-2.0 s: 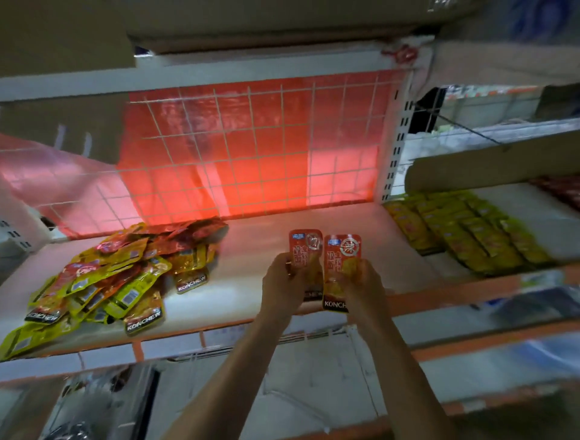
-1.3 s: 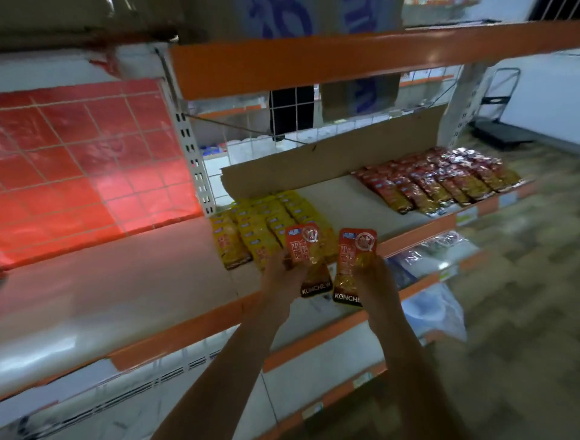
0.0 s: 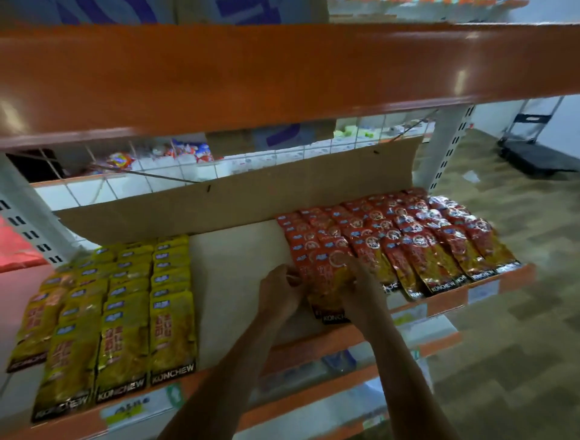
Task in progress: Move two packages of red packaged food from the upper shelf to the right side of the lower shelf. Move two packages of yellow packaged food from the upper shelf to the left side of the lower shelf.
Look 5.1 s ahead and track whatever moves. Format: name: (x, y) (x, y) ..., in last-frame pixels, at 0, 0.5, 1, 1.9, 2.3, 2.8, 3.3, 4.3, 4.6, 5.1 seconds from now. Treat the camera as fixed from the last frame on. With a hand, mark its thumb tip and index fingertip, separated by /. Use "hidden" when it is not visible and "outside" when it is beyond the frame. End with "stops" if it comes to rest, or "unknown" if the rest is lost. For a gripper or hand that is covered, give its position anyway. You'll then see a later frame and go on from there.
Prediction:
red snack packet: outside outside outside outside outside outside outside outside outside (44, 324)
left hand: (312, 278)/(300, 272) (300, 269)/(298, 269) (296, 266)/(294, 264) outside outside outside outside outside outside outside
right hand: (346, 283)/(331, 253) (334, 286)/(331, 259) (343, 294)/(332, 263) (31, 379)/(35, 358) outside outside outside outside outside (59, 345)/(59, 323)

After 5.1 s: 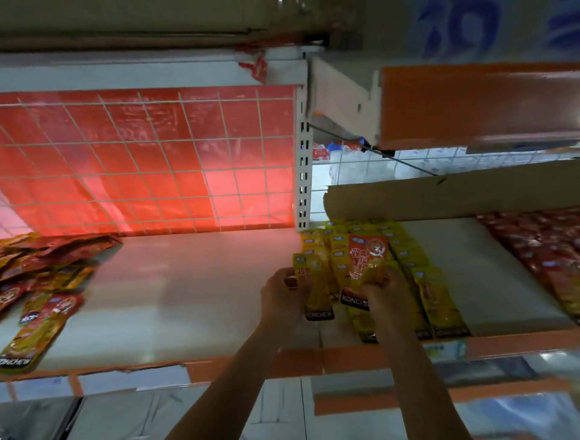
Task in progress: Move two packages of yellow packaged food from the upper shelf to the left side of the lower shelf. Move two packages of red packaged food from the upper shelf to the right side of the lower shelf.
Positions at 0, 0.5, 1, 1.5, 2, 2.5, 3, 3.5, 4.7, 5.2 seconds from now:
yellow snack packet: (314, 286) (326, 289) (321, 289) stops
red snack packet: (363, 270) (385, 275) (411, 269) (494, 241) (507, 231) (510, 227) (512, 230) hidden hidden hidden
red snack packet: outside outside outside outside outside outside outside outside outside (43, 314)
red snack packet: (38, 331) (38, 331) (38, 331) (38, 331) (38, 331) (38, 331) (38, 331) (38, 331) (48, 328) (97, 313)
left hand: (309, 278)/(302, 270) (321, 282)/(309, 275) (387, 258)/(374, 240) (472, 252)/(479, 225) (472, 236)/(464, 231) (475, 233)/(468, 223) (421, 246)/(410, 223) (214, 316)/(185, 287) (0, 316)/outside (47, 325)/(21, 321)
right hand: (360, 289)/(361, 273) (376, 288)/(378, 268) (400, 276)/(408, 262) (495, 244)/(489, 232) (531, 237)/(519, 225) (524, 236)/(514, 222) (436, 249)/(425, 231) (227, 330)/(224, 295) (28, 328)/(62, 283) (87, 306)/(105, 267)

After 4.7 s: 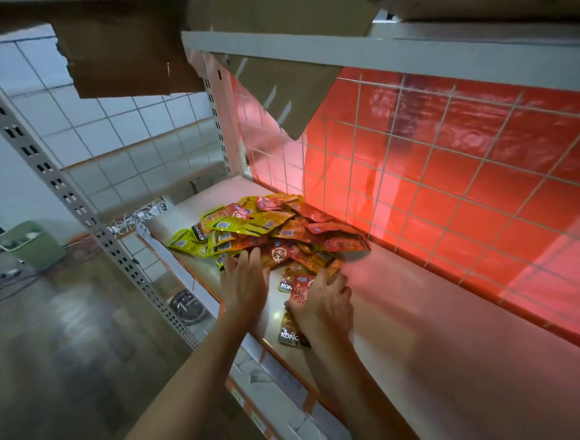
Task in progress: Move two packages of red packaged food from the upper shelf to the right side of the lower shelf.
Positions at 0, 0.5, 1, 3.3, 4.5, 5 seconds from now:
red snack packet: (270, 255) (297, 295) (395, 390) hidden hidden hidden
red snack packet: (297, 308) (344, 337) outside hidden hidden hidden
left hand: (269, 268)/(258, 250) (297, 303)/(280, 283) (397, 377)/(374, 328) unknown
right hand: (285, 298)/(320, 270) (338, 316)/(365, 283) (444, 423)/(505, 379) unknown

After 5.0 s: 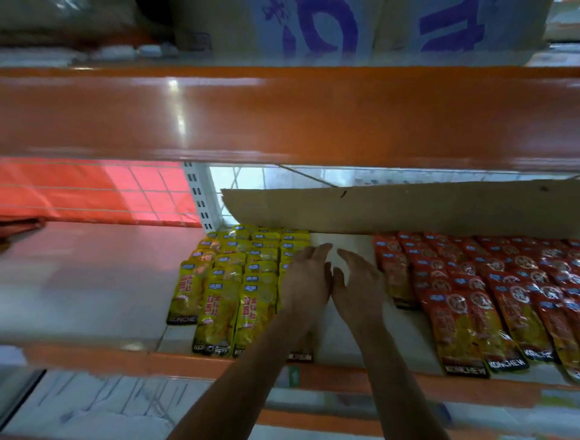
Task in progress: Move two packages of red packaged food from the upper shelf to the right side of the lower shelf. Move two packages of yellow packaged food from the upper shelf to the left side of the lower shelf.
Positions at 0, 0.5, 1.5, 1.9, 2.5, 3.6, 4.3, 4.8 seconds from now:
red snack packet: hidden hidden outside outside outside (309, 360) (382, 306) (397, 297)
red snack packet: hidden hidden outside outside outside (363, 405) (447, 340) (440, 316)
left hand: (326, 263)/(329, 241) (67, 288)/(66, 267) outside outside outside (322, 352)/(333, 375) (378, 293)/(375, 293) (389, 286)/(381, 286)
right hand: (336, 268)/(340, 248) (87, 300)/(104, 275) outside outside outside/(21, 250) (377, 381)/(361, 393) (455, 338)/(455, 328) unknown

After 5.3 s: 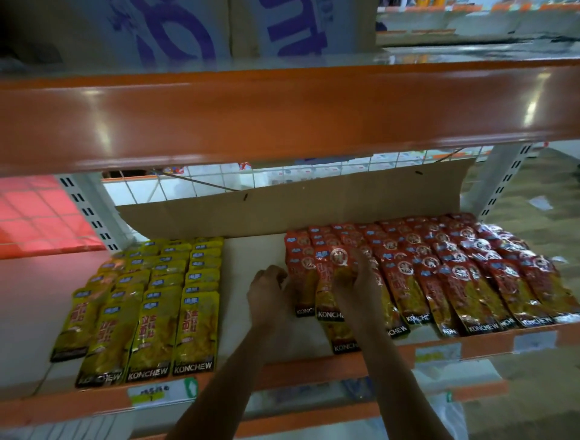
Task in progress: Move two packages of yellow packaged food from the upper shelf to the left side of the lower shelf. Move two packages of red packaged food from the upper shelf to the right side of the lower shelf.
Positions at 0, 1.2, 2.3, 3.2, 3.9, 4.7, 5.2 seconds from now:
red snack packet: (304, 285) (300, 268) hidden hidden hidden hidden hidden
red snack packet: (332, 283) (309, 303) hidden hidden hidden hidden (248, 324)
red snack packet: outside outside outside outside outside outside (151, 309)
red snack packet: hidden hidden hidden outside outside outside (168, 324)
left hand: (294, 276)/(286, 277) (297, 284)/(284, 279) outside outside outside outside (131, 324)/(121, 324)
right hand: (340, 274)/(344, 251) (320, 278)/(314, 255) outside outside outside outside (169, 336)/(173, 326)

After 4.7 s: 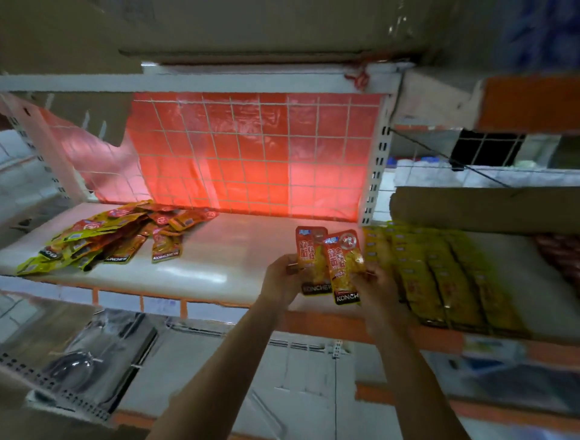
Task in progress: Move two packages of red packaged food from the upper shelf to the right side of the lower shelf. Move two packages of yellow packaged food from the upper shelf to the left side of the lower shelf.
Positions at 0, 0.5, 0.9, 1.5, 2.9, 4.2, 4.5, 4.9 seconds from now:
red snack packet: (313, 260) (522, 280) outside outside (565, 246) hidden hidden hidden
red snack packet: (345, 267) (515, 292) outside outside outside hidden hidden hidden
left hand: (312, 277)/(307, 266) (486, 285)/(489, 282) outside outside (533, 258)/(514, 254) (323, 278)/(315, 263) (226, 293)/(213, 275) (179, 269)/(162, 257)
right hand: (348, 271)/(352, 264) (521, 302)/(516, 295) outside outside outside (342, 290)/(338, 272) (252, 302)/(252, 283) (199, 272)/(202, 257)

